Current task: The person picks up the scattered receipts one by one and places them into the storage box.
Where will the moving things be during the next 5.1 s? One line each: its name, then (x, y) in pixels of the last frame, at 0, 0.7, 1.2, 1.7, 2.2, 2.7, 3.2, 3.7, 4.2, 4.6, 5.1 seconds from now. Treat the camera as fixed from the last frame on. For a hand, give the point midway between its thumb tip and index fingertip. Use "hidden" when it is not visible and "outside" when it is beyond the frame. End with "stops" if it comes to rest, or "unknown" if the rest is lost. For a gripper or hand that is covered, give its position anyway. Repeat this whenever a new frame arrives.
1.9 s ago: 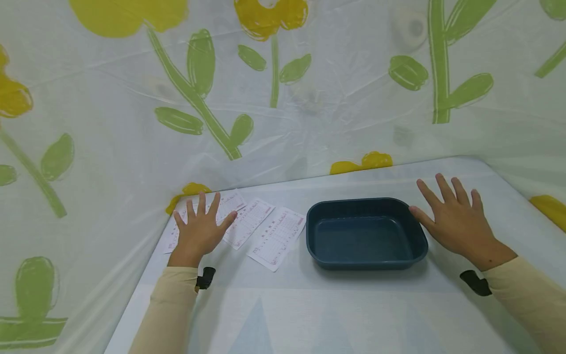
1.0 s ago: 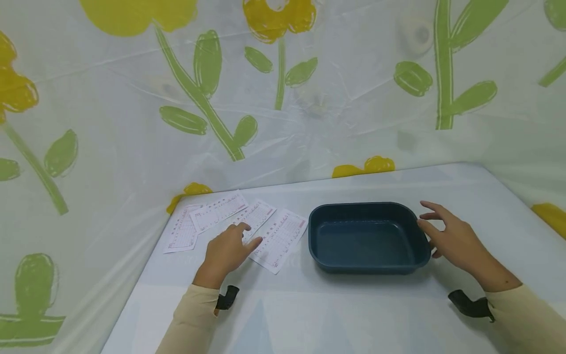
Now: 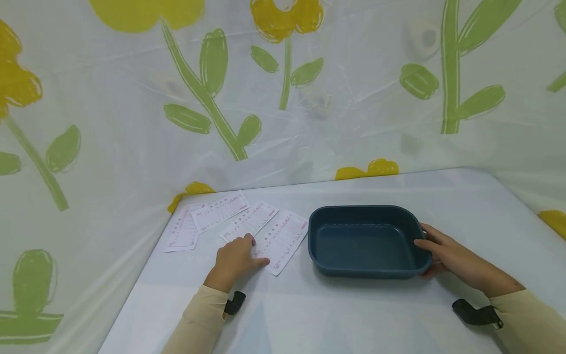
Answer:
white printed receipt: (280, 242) (280, 242) (281, 242) (281, 242) (281, 240) (280, 237) (280, 233) (278, 225) (277, 219) (279, 213) (288, 215)
left hand: (258, 256) (257, 260) (258, 260) (260, 260) (260, 260) (259, 250) (260, 238) (254, 225) (250, 217) (249, 214) (256, 215)

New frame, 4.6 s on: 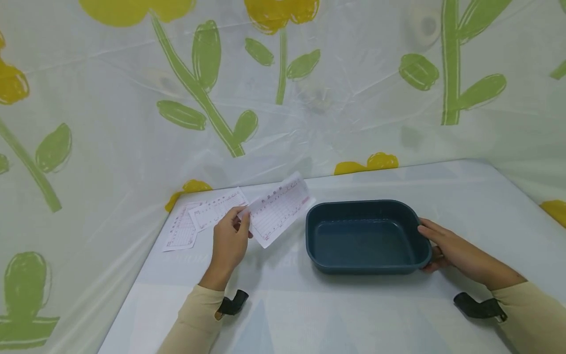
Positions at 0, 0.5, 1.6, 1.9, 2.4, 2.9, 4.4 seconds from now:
white printed receipt: (278, 210) (287, 213) (341, 224) (350, 229) (357, 239) (359, 244) (361, 249)
left hand: (247, 212) (255, 214) (303, 214) (314, 218) (325, 225) (329, 228) (331, 243)

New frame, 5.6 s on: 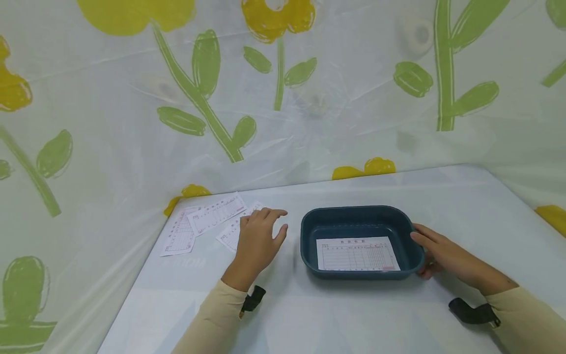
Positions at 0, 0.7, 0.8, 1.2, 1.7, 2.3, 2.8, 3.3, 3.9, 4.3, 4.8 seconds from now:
white printed receipt: (233, 232) (233, 232) (233, 232) (233, 232) (233, 232) (247, 220) (248, 222) (249, 222) (250, 223) (251, 218) (254, 212)
left hand: (284, 220) (249, 214) (246, 214) (235, 218) (232, 227) (233, 228) (233, 229) (236, 229) (233, 227) (232, 223) (235, 216)

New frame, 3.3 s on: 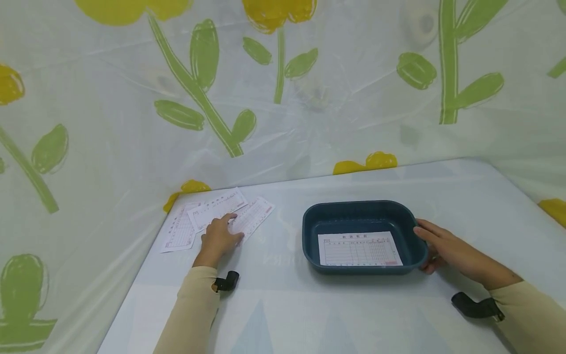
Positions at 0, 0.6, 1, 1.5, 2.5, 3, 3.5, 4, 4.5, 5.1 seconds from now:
white printed receipt: (251, 218) (251, 221) (252, 219) (254, 211) (284, 208) (316, 215) (348, 225) (356, 237) (357, 243) (360, 243)
left hand: (236, 226) (233, 224) (232, 220) (235, 212) (260, 206) (289, 208) (323, 212) (336, 222) (338, 229) (337, 234)

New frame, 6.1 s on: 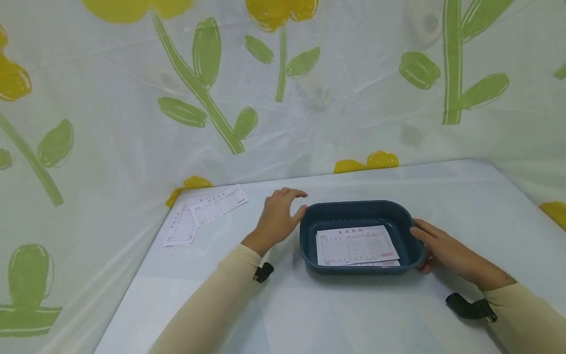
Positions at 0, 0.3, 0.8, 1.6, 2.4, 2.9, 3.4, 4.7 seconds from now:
white printed receipt: (218, 205) (218, 205) (218, 205) (218, 205) (225, 204) (219, 208) (217, 211) (253, 220)
left hand: (305, 201) (267, 194) (225, 198) (199, 212) (199, 213) (187, 207) (184, 206) (210, 208)

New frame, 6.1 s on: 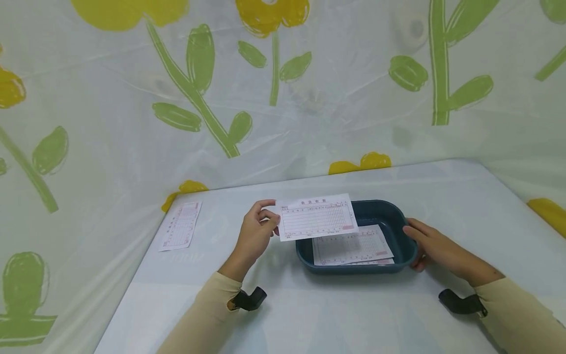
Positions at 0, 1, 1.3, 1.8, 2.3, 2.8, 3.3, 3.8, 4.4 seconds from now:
white printed receipt: (316, 217) (340, 226) (342, 230) (347, 236) stops
left hand: (276, 210) (305, 211) (309, 213) (316, 221) (318, 234) (318, 235) (318, 223) (268, 207) (210, 207)

